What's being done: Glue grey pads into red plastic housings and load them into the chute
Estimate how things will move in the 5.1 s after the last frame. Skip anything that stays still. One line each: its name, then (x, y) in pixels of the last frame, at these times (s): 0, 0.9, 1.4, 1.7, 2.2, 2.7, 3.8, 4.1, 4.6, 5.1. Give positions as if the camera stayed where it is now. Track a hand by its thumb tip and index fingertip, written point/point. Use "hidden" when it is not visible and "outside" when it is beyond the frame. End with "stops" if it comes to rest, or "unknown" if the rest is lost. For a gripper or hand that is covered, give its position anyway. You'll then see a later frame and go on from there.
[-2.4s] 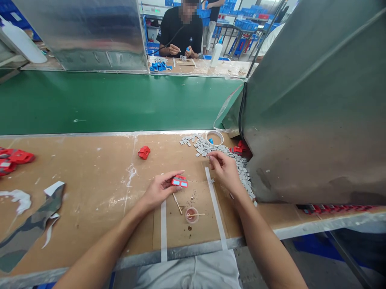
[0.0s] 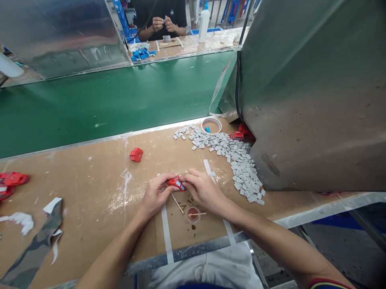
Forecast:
red plastic housing: (176, 184) (174, 190) (178, 173) (177, 177) (172, 171) (173, 182) (325, 183) (322, 190) stops
red plastic housing: (136, 154) (136, 154) (136, 154) (136, 154) (136, 154) (136, 154) (134, 163) (157, 174) (173, 184) (174, 182)
left hand: (176, 186)/(178, 179) (167, 187)/(177, 183) (173, 181)/(174, 177) (174, 181)/(173, 183) (174, 180)/(171, 167) (176, 187)/(180, 177) (145, 168)/(136, 160) (165, 179)/(156, 168) (178, 189)/(174, 183) (179, 189)/(177, 180)
right hand: (183, 181)/(179, 185) (175, 185)/(179, 186) (176, 181)/(177, 172) (175, 183)/(173, 177) (175, 178)/(174, 170) (180, 182)/(181, 187) (327, 185)/(322, 183) (357, 209)/(351, 205) (204, 215)/(198, 209) (201, 212)/(201, 214)

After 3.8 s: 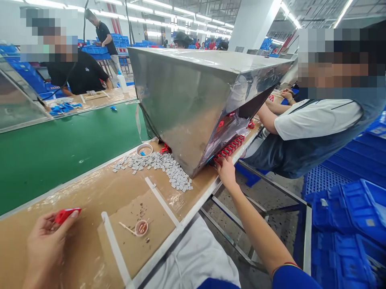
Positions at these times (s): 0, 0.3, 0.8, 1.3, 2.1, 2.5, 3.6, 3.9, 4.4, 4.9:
red plastic housing: (66, 215) (95, 212) (117, 214) (119, 212) (122, 211) (122, 211) (120, 211) (121, 212) (120, 211) (124, 212)
wooden glue stick: (142, 228) (142, 228) (142, 228) (141, 225) (120, 203) (119, 204) (145, 228) stops
small grey pad: hidden hidden hidden hidden hidden hidden hidden (148, 171) (133, 187) (124, 202)
left hand: (81, 213)/(70, 211) (103, 211)/(95, 208) (122, 215)/(119, 212) (124, 215)/(122, 209) (124, 214)/(121, 213) (124, 212)/(121, 214) (123, 213)/(121, 213) (123, 214)/(122, 211) (121, 214)/(118, 201) (125, 216)/(124, 203)
right hand: (217, 162)/(216, 162) (221, 168)/(221, 167) (148, 223)/(143, 221) (143, 221)/(145, 224) (119, 200)/(123, 202) (117, 203)/(122, 206) (147, 184)/(143, 183) (150, 172)/(150, 173) (130, 189)/(131, 190) (123, 202)/(123, 201)

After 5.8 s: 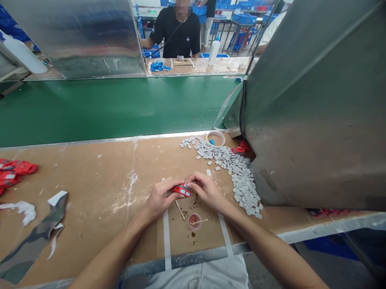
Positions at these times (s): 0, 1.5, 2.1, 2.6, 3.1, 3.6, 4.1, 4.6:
red plastic housing: (182, 190) (180, 191) (179, 194) (181, 196) (180, 195) (179, 193) (184, 182) (184, 186)
left hand: (181, 191)/(185, 185) (177, 191)/(183, 182) (175, 192)/(182, 189) (176, 192)/(183, 190) (176, 193)/(183, 188) (173, 191)/(181, 188) (180, 186)/(180, 184) (180, 189)/(179, 192)
right hand: (187, 183)/(187, 186) (186, 186)/(184, 188) (186, 190)/(187, 195) (184, 194)/(185, 194) (184, 193)/(182, 194) (182, 191)/(182, 189) (183, 188)/(181, 180) (183, 191)/(179, 185)

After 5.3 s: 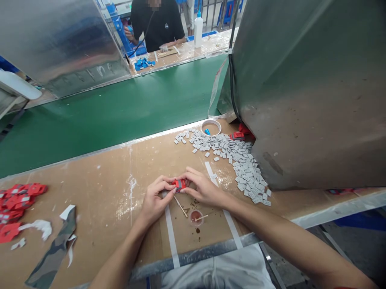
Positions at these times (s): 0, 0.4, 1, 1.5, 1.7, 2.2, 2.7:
left hand: (176, 189)/(176, 192) (176, 187)/(176, 186) (177, 189)/(179, 178) (178, 191)/(180, 180) (178, 191)/(180, 180) (179, 193)/(181, 181) (178, 190)/(180, 178)
right hand: (181, 189)/(177, 184) (180, 186)/(177, 181) (181, 185)/(179, 186) (182, 186)/(182, 190) (181, 187)/(180, 190) (181, 187)/(183, 192) (182, 188)/(180, 187)

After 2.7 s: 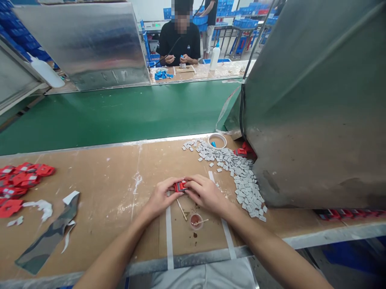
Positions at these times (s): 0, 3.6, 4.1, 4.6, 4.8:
bunch of red plastic housings: hidden hidden hidden (252, 207) (170, 162)
left hand: (182, 192)/(185, 181) (168, 177)/(170, 178) (168, 176)/(169, 176) (140, 167)/(152, 169) (112, 167)/(128, 165)

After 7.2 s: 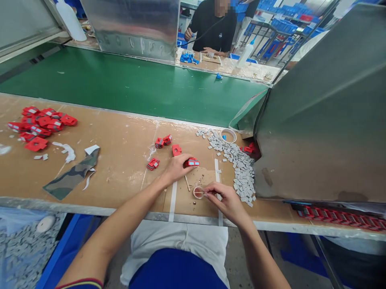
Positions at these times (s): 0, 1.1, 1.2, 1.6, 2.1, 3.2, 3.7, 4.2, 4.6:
wooden glue stick: (202, 193) (205, 155) (201, 157) (198, 158) (197, 158) (202, 195) stops
small grey pad: hidden hidden hidden hidden hidden hidden (216, 152) (210, 158) (201, 163)
right hand: (205, 192)/(203, 194) (214, 152)/(216, 156) (208, 153)/(210, 156) (204, 156)/(205, 160) (203, 156)/(203, 160) (219, 173)/(215, 166) (218, 152)/(215, 153) (209, 157)/(202, 156) (200, 162)/(199, 163)

